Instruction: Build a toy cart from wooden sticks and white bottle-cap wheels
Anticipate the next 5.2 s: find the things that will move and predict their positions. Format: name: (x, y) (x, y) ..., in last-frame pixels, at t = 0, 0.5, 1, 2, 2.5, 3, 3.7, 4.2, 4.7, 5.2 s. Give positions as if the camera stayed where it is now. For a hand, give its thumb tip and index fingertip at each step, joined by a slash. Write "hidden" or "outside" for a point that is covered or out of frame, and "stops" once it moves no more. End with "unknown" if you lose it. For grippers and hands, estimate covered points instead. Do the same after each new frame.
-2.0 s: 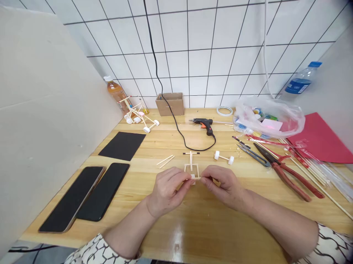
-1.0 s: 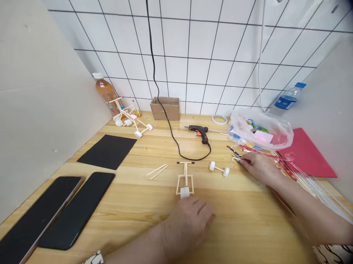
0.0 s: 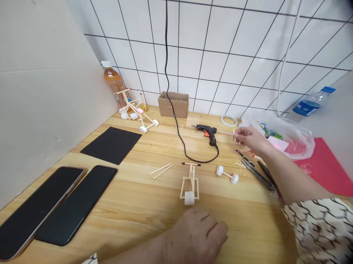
short wooden stick: (234, 136) (233, 204) (230, 232) (225, 215) (222, 207) (231, 205) (232, 210) (231, 209) (229, 214) (228, 209)
red-handled pliers: (267, 172) (267, 172) (267, 172) (261, 190) (256, 204) (249, 214) (247, 217) (247, 216) (249, 216) (242, 215)
left hand: (223, 233)/(220, 239) (218, 221)/(223, 209) (222, 231)/(226, 234) (227, 219)/(221, 229) (224, 211)/(220, 219) (231, 209)/(228, 219) (235, 214)/(231, 219) (235, 211)/(233, 217) (233, 203)/(232, 212) (234, 211)/(230, 216)
right hand: (233, 137)/(233, 139) (236, 206)/(230, 204) (244, 201)/(239, 199) unknown

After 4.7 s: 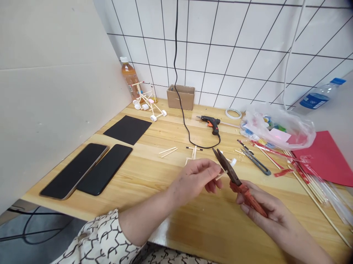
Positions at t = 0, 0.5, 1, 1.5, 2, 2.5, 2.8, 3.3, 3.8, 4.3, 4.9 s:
red-handled pliers: (240, 187) (234, 186) (235, 184) (239, 184) (252, 190) (251, 190) (254, 190) (250, 189) (248, 185) (253, 187) (287, 171)
left hand: (223, 166)/(224, 176) (225, 174)/(222, 179) (223, 175)/(224, 180) (224, 175)/(224, 181) (235, 179)/(237, 184) (234, 177)/(236, 185) (235, 177)/(234, 184) (231, 175)/(232, 180) (230, 175)/(232, 178) (229, 171)/(226, 175) (228, 176)/(222, 181)
right hand: (241, 206)/(239, 208) (238, 208)/(229, 201) (239, 206)/(228, 192) (240, 197)/(239, 181) (240, 194)/(234, 181) (243, 197)/(238, 192) (246, 199)/(244, 197) (245, 198)/(245, 197) (243, 196)/(234, 184) (249, 201)/(236, 174) (276, 172)/(287, 178)

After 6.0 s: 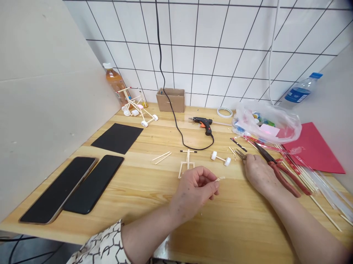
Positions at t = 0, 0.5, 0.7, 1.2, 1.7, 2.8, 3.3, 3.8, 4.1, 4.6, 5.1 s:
short wooden stick: (220, 179) (219, 177) (218, 175) (216, 174) (219, 178) (220, 180) (220, 181) (220, 179) (222, 182) (221, 188) (227, 195)
gray metal snips: (242, 155) (266, 155) (251, 166) (233, 176) (227, 182) (226, 183) (226, 184) (237, 167) (244, 159) (244, 158) (245, 162)
left hand: (221, 183)/(216, 183) (221, 181)/(215, 183) (221, 178)/(214, 180) (221, 176)/(214, 180) (224, 181)/(218, 183) (224, 183)/(220, 184) (223, 184)/(220, 185) (224, 179)/(220, 184) (225, 183)/(220, 185) (226, 184)/(220, 188) (234, 195)/(227, 196)
right hand: (247, 161)/(245, 161) (266, 152)/(263, 152) (252, 161)/(245, 163) (239, 185)/(228, 179) (231, 189)/(221, 188) (231, 189)/(219, 188) (230, 189)/(219, 187) (241, 173)/(236, 177) (247, 164)/(242, 167) (246, 162)/(244, 163) (242, 167)/(242, 164)

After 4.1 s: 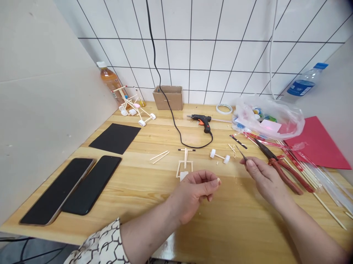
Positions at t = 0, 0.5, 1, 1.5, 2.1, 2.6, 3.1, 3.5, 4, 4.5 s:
short wooden stick: (219, 181) (218, 188) (225, 195) (216, 196) (189, 180) (185, 170) stops
gray metal snips: (243, 157) (244, 156) (244, 159) (250, 162) stops
left hand: (222, 183)/(217, 185) (223, 184)/(217, 188) (231, 195)/(225, 196) (222, 194)/(215, 191) (185, 182)/(188, 183) (179, 173)/(182, 173) (180, 171)/(181, 170) stops
right hand: (246, 162)/(241, 165) (246, 159)/(244, 160) (241, 165)/(241, 162) (216, 196)/(218, 201) (193, 178)/(197, 184) (190, 172)/(190, 175) (190, 170)/(189, 173) (189, 170)/(188, 172) (203, 151)/(203, 153) (212, 129)/(214, 130)

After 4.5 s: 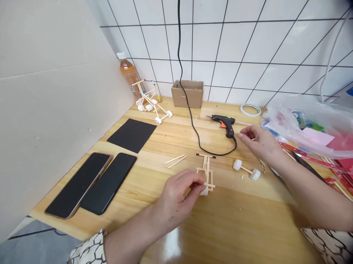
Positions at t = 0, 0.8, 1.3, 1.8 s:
black hot glue gun: (224, 121) (233, 111) (247, 119) (278, 137)
right hand: (239, 136)/(240, 136) (237, 122)/(238, 123) unknown

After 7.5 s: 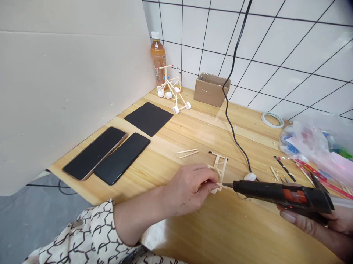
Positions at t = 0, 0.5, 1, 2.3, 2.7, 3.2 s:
stick axle with two white bottle-cap wheels: (254, 183) (254, 183) (254, 183) (254, 183) (254, 183) (233, 214)

